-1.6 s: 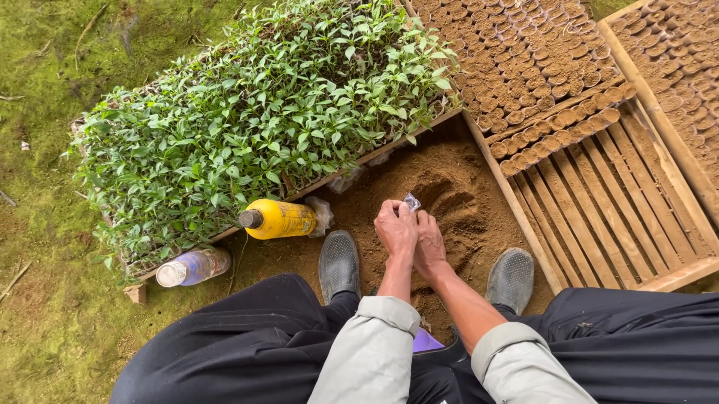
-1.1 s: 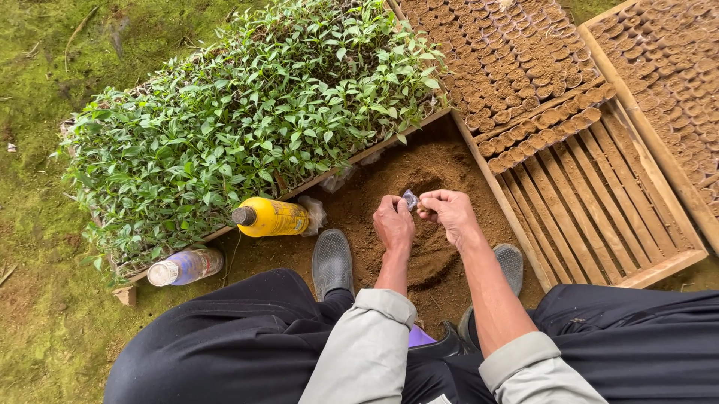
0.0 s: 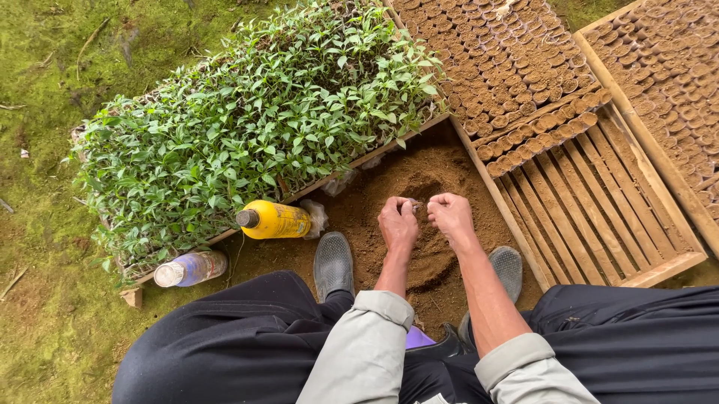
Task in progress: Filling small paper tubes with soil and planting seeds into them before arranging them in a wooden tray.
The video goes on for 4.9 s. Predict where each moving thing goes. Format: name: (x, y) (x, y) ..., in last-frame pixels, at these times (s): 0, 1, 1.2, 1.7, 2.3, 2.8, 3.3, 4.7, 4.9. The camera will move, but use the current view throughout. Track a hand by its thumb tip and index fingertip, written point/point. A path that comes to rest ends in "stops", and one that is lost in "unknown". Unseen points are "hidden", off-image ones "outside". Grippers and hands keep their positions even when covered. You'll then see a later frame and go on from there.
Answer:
small translucent seedling tube: (413, 205) (414, 210) (413, 208) (412, 214) (401, 215) (402, 213) (403, 214) (389, 215) (391, 216)
left hand: (408, 206)/(412, 206) (412, 210)/(415, 209) (411, 209)/(413, 207) (410, 209)/(411, 206) (397, 207)/(397, 199) (397, 213)/(392, 200) (394, 210)/(393, 199) (374, 213)/(379, 204) (375, 211)/(380, 203)
right hand: (428, 207)/(430, 202) (422, 205)/(429, 200) (421, 205)/(428, 197) (419, 208)/(423, 198) (410, 224)/(404, 219) (408, 222)/(401, 213) (406, 225)/(401, 220) (407, 252)/(405, 252) (412, 243)/(407, 239)

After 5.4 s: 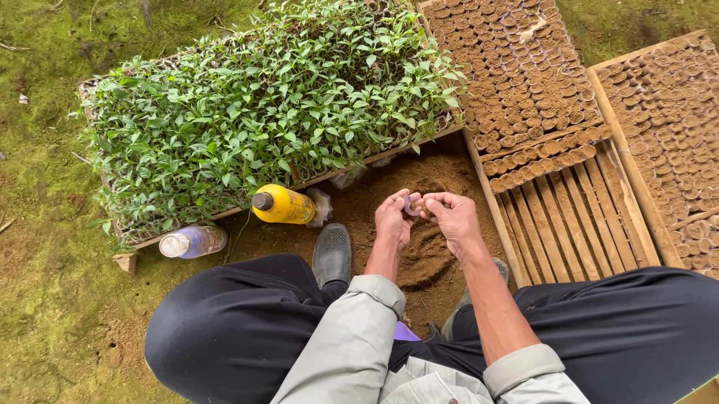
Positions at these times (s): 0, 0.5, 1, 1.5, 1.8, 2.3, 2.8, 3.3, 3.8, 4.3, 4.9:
small translucent seedling tube: (412, 205) (414, 204) (418, 203) (417, 202) (416, 196) (407, 187) (417, 188) (413, 189) (414, 193) stops
left hand: (398, 197)/(403, 189) (403, 196)/(406, 189) (404, 195)/(408, 187) (405, 194)/(409, 186) (404, 193)/(410, 183) (395, 184)/(402, 175) (406, 182)/(412, 177) (398, 182)/(406, 174) (399, 187)/(406, 176) (404, 187)/(411, 175) (405, 184)/(412, 173)
right hand: (425, 202)/(423, 196) (429, 200)/(425, 193) (430, 198)/(426, 192) (437, 211)/(421, 198) (422, 198)/(414, 191) (445, 213)/(465, 201) (448, 224)/(449, 217) (437, 196)/(438, 190) (431, 192)/(428, 184) stops

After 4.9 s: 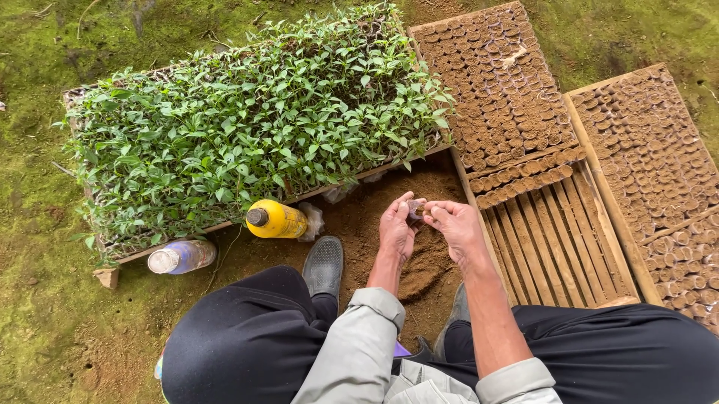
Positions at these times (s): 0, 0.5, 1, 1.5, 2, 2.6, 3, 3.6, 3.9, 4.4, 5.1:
small translucent seedling tube: (416, 209) (415, 210) (406, 213) (396, 209) (403, 205) (411, 207) (413, 204) (413, 205) (407, 204) (399, 208) (402, 208)
left hand: (402, 201)/(408, 191) (399, 202)/(405, 192) (391, 206)/(397, 199) (385, 206)/(390, 199) (391, 201)/(397, 194) (396, 198)/(402, 190) (398, 196)/(403, 188) (399, 196)/(404, 187) (393, 199)/(399, 191) stops
right hand: (432, 211)/(428, 204) (430, 216)/(427, 203) (430, 216)/(429, 205) (402, 260)/(409, 241) (414, 246)/(410, 243) (424, 202)/(423, 197) (427, 202)/(424, 197) (425, 205)/(423, 194) (422, 215)/(414, 200) (419, 225)/(425, 212) (404, 263)/(403, 262)

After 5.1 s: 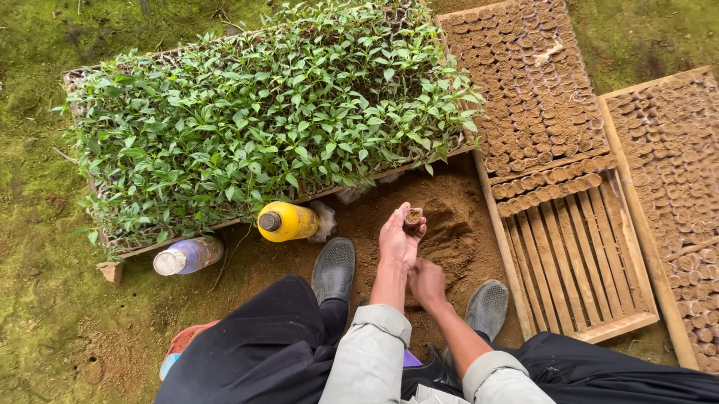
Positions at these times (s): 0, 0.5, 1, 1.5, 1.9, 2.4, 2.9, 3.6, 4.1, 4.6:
small translucent seedling tube: (412, 220) (426, 224) (428, 223) (426, 222) (422, 224) (421, 223) (404, 222) (408, 219) (419, 224) (419, 225)
left hand: (397, 209)/(405, 203) (411, 209)/(416, 202) (414, 209)/(420, 201) (413, 210)/(419, 202) (409, 211)/(418, 204) (409, 210)/(417, 203) (390, 211)/(398, 207) (393, 208)/(399, 202) (407, 211)/(411, 201) (404, 212)/(410, 202)
right hand: (408, 273)/(407, 272) (443, 226)/(443, 218) (440, 228)/(438, 218) (435, 219)/(445, 211) (427, 214)/(433, 212) (422, 217)/(429, 214) (417, 242)/(433, 234) (410, 267)/(408, 265) (428, 227)/(426, 217) (435, 223)/(440, 216)

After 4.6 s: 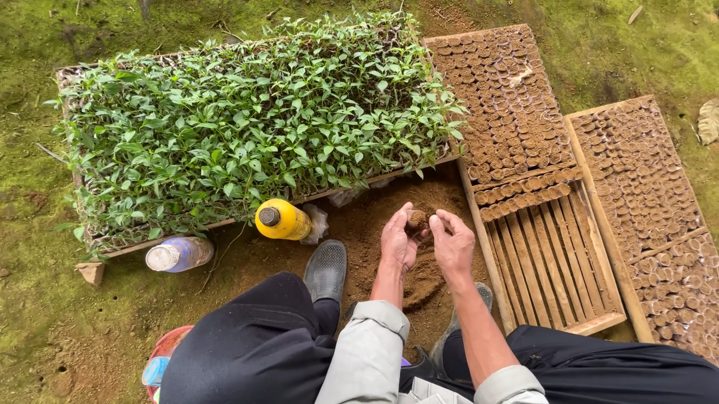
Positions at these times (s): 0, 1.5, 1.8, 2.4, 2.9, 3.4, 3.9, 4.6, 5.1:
small translucent seedling tube: (417, 222) (418, 224) (419, 226) (435, 236) (469, 239) (523, 240) (560, 205) (556, 195) (560, 191)
left hand: (401, 211)/(407, 203) (413, 215)/(418, 206) (411, 217)/(417, 209) (435, 223)/(446, 224) (478, 232)/(471, 232) (551, 246)/(537, 238) (557, 244)/(541, 243) (520, 265)/(513, 267) (492, 256)/(483, 262)
right hand: (433, 218)/(437, 212) (424, 216)/(422, 219) (425, 223)/(425, 223) (451, 238)/(454, 233) (498, 236)/(499, 232) (541, 238)/(538, 237) (581, 196)/(580, 195) (573, 189)/(570, 189) (583, 204)/(580, 202)

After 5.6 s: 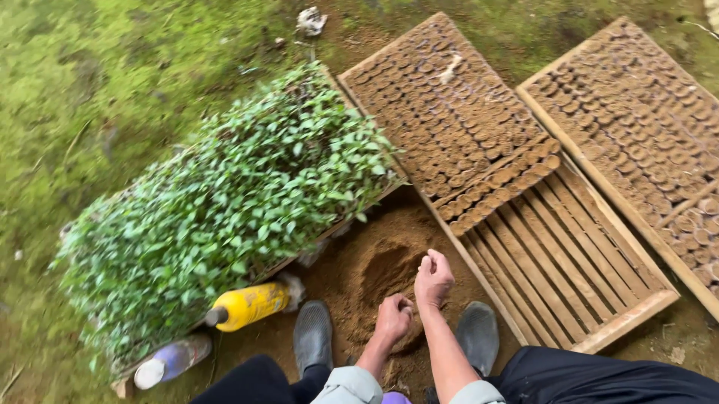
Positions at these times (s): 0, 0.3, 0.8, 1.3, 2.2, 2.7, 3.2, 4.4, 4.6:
small translucent seedling tube: hidden hidden hidden hidden hidden (362, 233) (365, 256) (392, 300) (393, 297)
left hand: (405, 312)/(412, 310) (372, 285)/(380, 299) (341, 282)/(349, 285) (335, 282)/(343, 284) (339, 277)/(346, 278) (342, 278)/(349, 280) (354, 265)/(357, 262) (387, 305)/(381, 283) (374, 299)/(374, 291)
right hand: (429, 260)/(430, 252) (381, 262)/(383, 260) (342, 235)/(342, 238) (348, 241)/(345, 242) (355, 251)/(352, 251) (368, 230)/(365, 233) (378, 255)/(377, 258) (395, 301)/(395, 297) (398, 294)/(402, 292)

